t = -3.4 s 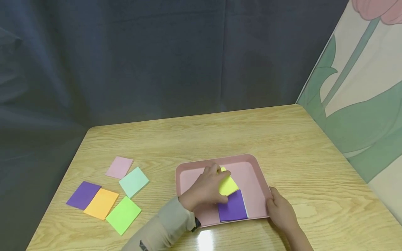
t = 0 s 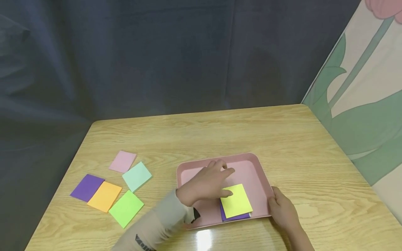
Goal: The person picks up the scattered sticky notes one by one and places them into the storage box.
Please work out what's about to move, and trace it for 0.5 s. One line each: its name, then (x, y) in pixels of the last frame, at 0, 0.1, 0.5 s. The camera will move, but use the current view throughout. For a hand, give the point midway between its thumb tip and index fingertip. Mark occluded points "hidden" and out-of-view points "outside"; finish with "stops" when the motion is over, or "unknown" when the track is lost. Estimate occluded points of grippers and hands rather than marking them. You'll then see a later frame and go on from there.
left hand: (237, 183) (233, 179) (213, 171)

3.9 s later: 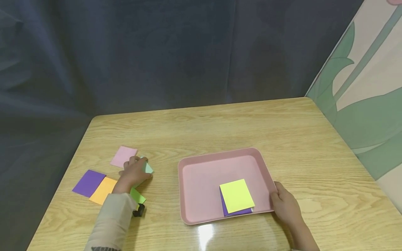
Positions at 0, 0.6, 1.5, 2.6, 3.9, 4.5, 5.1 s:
mint green sticky note pad: (139, 171) (139, 170) (145, 173) (168, 168) (205, 177) (219, 185) (231, 192)
left hand: (154, 166) (154, 169) (158, 168) (178, 167) (216, 178) (229, 188) (243, 195)

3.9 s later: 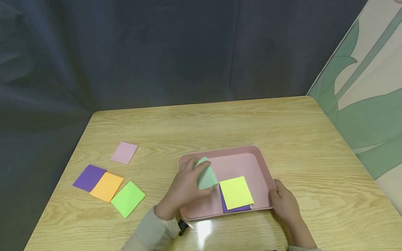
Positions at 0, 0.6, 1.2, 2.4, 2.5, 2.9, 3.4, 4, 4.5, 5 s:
mint green sticky note pad: (205, 174) (218, 182) (231, 189) (234, 191) (234, 190) (237, 193) stops
left hand: (216, 175) (229, 185) (242, 193) (245, 192) (246, 193) (246, 193) (247, 195) (234, 190) (191, 177) (170, 179)

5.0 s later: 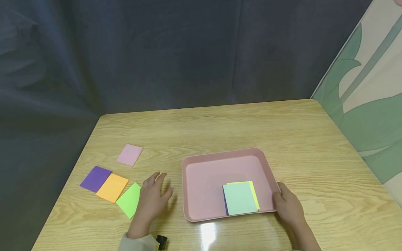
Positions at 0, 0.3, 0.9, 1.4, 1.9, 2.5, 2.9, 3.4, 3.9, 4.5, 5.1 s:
lime green sticky note pad: (133, 200) (133, 200) (133, 200) (133, 199) (134, 199) (138, 202) (143, 200) (153, 195) (162, 190) (177, 187) (188, 185)
left hand: (174, 181) (165, 183) (153, 191) (145, 194) (147, 194) (151, 196) (155, 193) (164, 190) (172, 188) (189, 187) (199, 186)

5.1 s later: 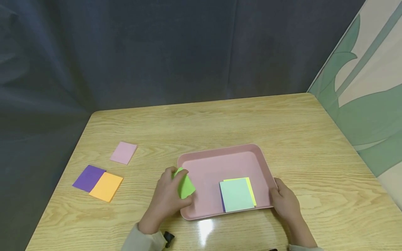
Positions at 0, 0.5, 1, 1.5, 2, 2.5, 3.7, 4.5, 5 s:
lime green sticky note pad: (184, 184) (190, 184) (197, 185) (201, 190) (201, 193) (201, 194) (200, 196) stops
left hand: (195, 184) (201, 185) (209, 187) (212, 192) (213, 195) (215, 197) (213, 199) (194, 179) (173, 171)

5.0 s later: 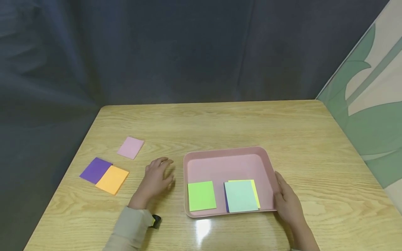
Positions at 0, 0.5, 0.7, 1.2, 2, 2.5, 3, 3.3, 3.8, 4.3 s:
pink sticky note pad: (131, 148) (131, 148) (131, 148) (131, 148) (132, 148) (135, 150) (142, 151) (148, 151) (161, 151) (170, 153)
left hand: (178, 168) (161, 162) (154, 158) (144, 161) (139, 153) (143, 150) (148, 156) (153, 153) (165, 153) (173, 154)

